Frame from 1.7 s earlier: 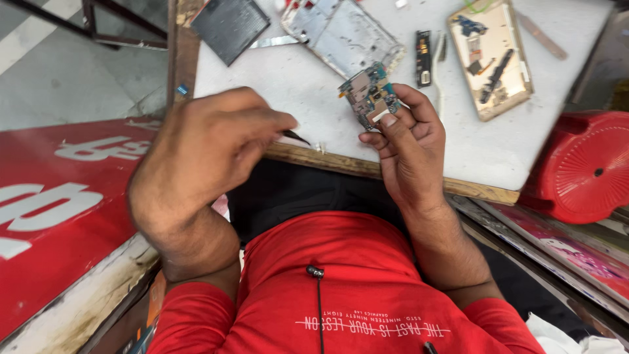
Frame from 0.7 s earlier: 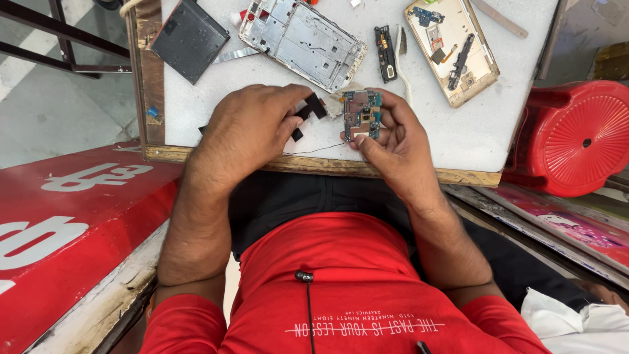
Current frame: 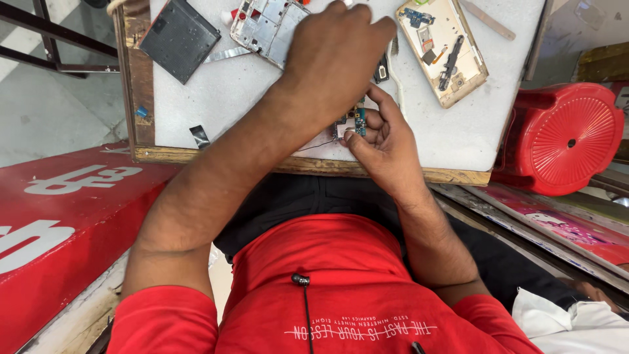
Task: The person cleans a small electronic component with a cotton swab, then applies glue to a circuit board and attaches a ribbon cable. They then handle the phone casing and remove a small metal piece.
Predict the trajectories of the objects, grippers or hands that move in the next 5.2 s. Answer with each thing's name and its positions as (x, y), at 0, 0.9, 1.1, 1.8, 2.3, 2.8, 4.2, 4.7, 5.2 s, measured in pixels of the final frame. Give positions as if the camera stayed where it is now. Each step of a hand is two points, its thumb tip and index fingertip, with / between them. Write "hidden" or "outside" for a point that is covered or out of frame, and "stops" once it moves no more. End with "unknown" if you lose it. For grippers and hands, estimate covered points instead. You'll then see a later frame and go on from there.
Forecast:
white toothbrush: (393, 75) (402, 101) (400, 103) (442, 75) (269, 131) (323, 128) (270, 107) (274, 105) (284, 103)
left hand: (368, 63)/(380, 33) (374, 73)/(381, 60) (386, 71)/(393, 62) (419, 59)/(426, 49) (275, 147)/(274, 107) (299, 153)/(318, 124) (272, 128)/(268, 116) (275, 123)/(274, 107) (281, 117)/(278, 101)
right hand: (351, 135)/(364, 87) (352, 134)/(362, 93) (352, 135)/(356, 99) (348, 136)/(353, 99) (349, 126)/(351, 92) (350, 123)/(348, 89) (349, 130)/(346, 94) stops

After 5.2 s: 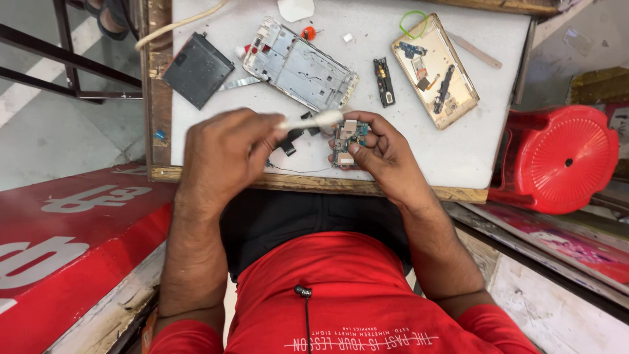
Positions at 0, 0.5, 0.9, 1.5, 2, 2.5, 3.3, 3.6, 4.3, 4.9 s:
white toothbrush: (290, 125) (309, 131) (309, 135) (315, 136) (305, 127) (314, 140) (295, 117) (296, 120) (275, 121) (298, 153)
left hand: (286, 137)/(283, 122) (302, 136)/(300, 121) (309, 140)/(305, 127) (309, 145)/(304, 132) (302, 137)/(299, 123) (299, 136)/(297, 124) (293, 134)/(290, 120) (292, 131)/(290, 117) (276, 137)/(275, 124) (288, 159)/(287, 143)
right hand: (351, 148)/(346, 116) (349, 148)/(344, 117) (348, 147)/(341, 123) (343, 152)/(337, 131) (348, 148)/(341, 124) (349, 149)/(342, 127) (348, 147)/(342, 127) (348, 147)/(343, 123) (350, 146)/(345, 122) (353, 143)/(347, 118)

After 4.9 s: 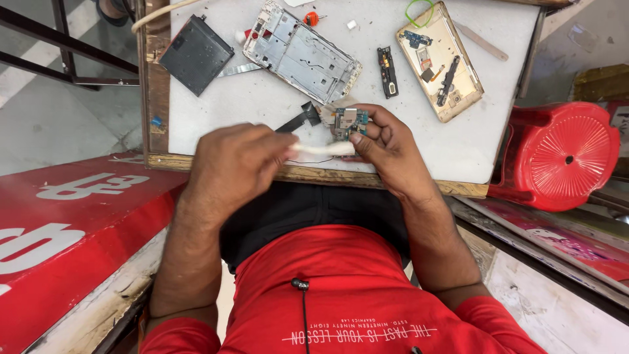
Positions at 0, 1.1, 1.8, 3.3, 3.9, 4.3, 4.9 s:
white toothbrush: (300, 148) (312, 141) (288, 118) (306, 131) (325, 128) (258, 109) (254, 98)
left hand: (289, 153)/(288, 137) (303, 150)/(298, 137) (285, 136)/(275, 113) (302, 135)/(295, 125) (321, 133)/(311, 125) (267, 130)/(246, 106) (243, 121)/(237, 96)
right hand: (355, 138)/(349, 113) (354, 144)/(350, 105) (357, 143)/(354, 103) (356, 141)/(352, 103) (353, 146)/(346, 114) (355, 145)/(355, 103) (384, 138)/(389, 111)

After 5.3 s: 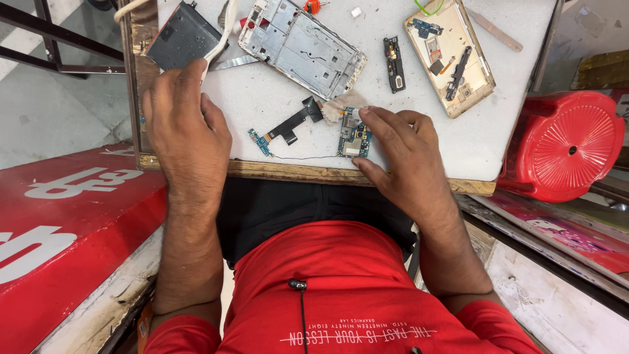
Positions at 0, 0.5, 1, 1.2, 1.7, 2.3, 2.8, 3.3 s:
white toothbrush: (211, 55) (201, 70) stops
black ribbon cable: (292, 122) (292, 122) (315, 106) (312, 107) (308, 107) (313, 110) (312, 111) (315, 131)
left hand: (206, 97)/(199, 64) (316, 114)/(317, 93) (312, 116)/(311, 103) (314, 113)/(313, 90) (313, 112)/(309, 87) (311, 105)/(299, 86) (313, 105)/(302, 90) (309, 134)/(304, 129)
right hand: (356, 166)/(363, 109) (359, 167)/(358, 116) (338, 133)/(337, 108) (337, 122)/(339, 99) (347, 124)/(347, 104) (343, 120)/(346, 104) (349, 115)/(350, 109) (347, 119)/(344, 107)

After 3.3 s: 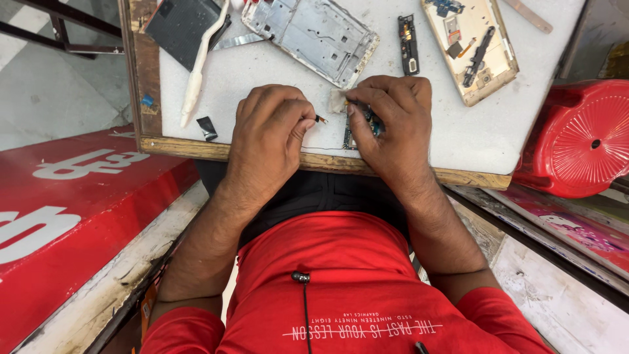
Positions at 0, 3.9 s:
black ribbon cable: (318, 119) (294, 107)
left hand: (314, 123)/(309, 116) (269, 112)/(264, 103)
right hand: (355, 107)/(352, 94) outside

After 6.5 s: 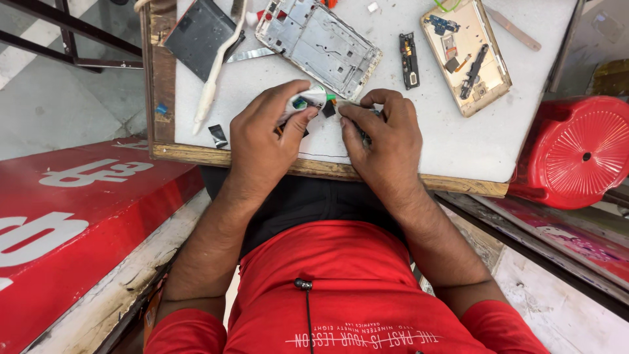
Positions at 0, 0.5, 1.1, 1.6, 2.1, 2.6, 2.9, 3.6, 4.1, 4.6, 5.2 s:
glue tube with green nozzle: (306, 100) (307, 108) (311, 107) (312, 106) (312, 106) (312, 106) (313, 105) (314, 108) (313, 105) (278, 112) (286, 112)
small clear glue cap: (375, 113) hidden hidden hidden hidden hidden hidden hidden hidden (409, 111) hidden
left hand: (316, 111)/(304, 83) (314, 116)/(304, 95) (316, 113)/(309, 94) (314, 112)/(309, 93) (312, 111)/(309, 92) (313, 111)/(310, 93) (311, 111)/(310, 93) (313, 112)/(310, 94) (313, 110)/(309, 92) (288, 122)/(279, 97) (293, 126)/(294, 101)
right hand: (346, 122)/(346, 107) (342, 120)/(343, 99) (341, 116)/(340, 99) (341, 116)/(341, 100) (342, 117)/(340, 100) (341, 117)/(339, 99) (341, 117)/(340, 100) (340, 117)/(339, 100) (342, 118)/(341, 100) (404, 111)/(400, 100) (418, 116)/(426, 103)

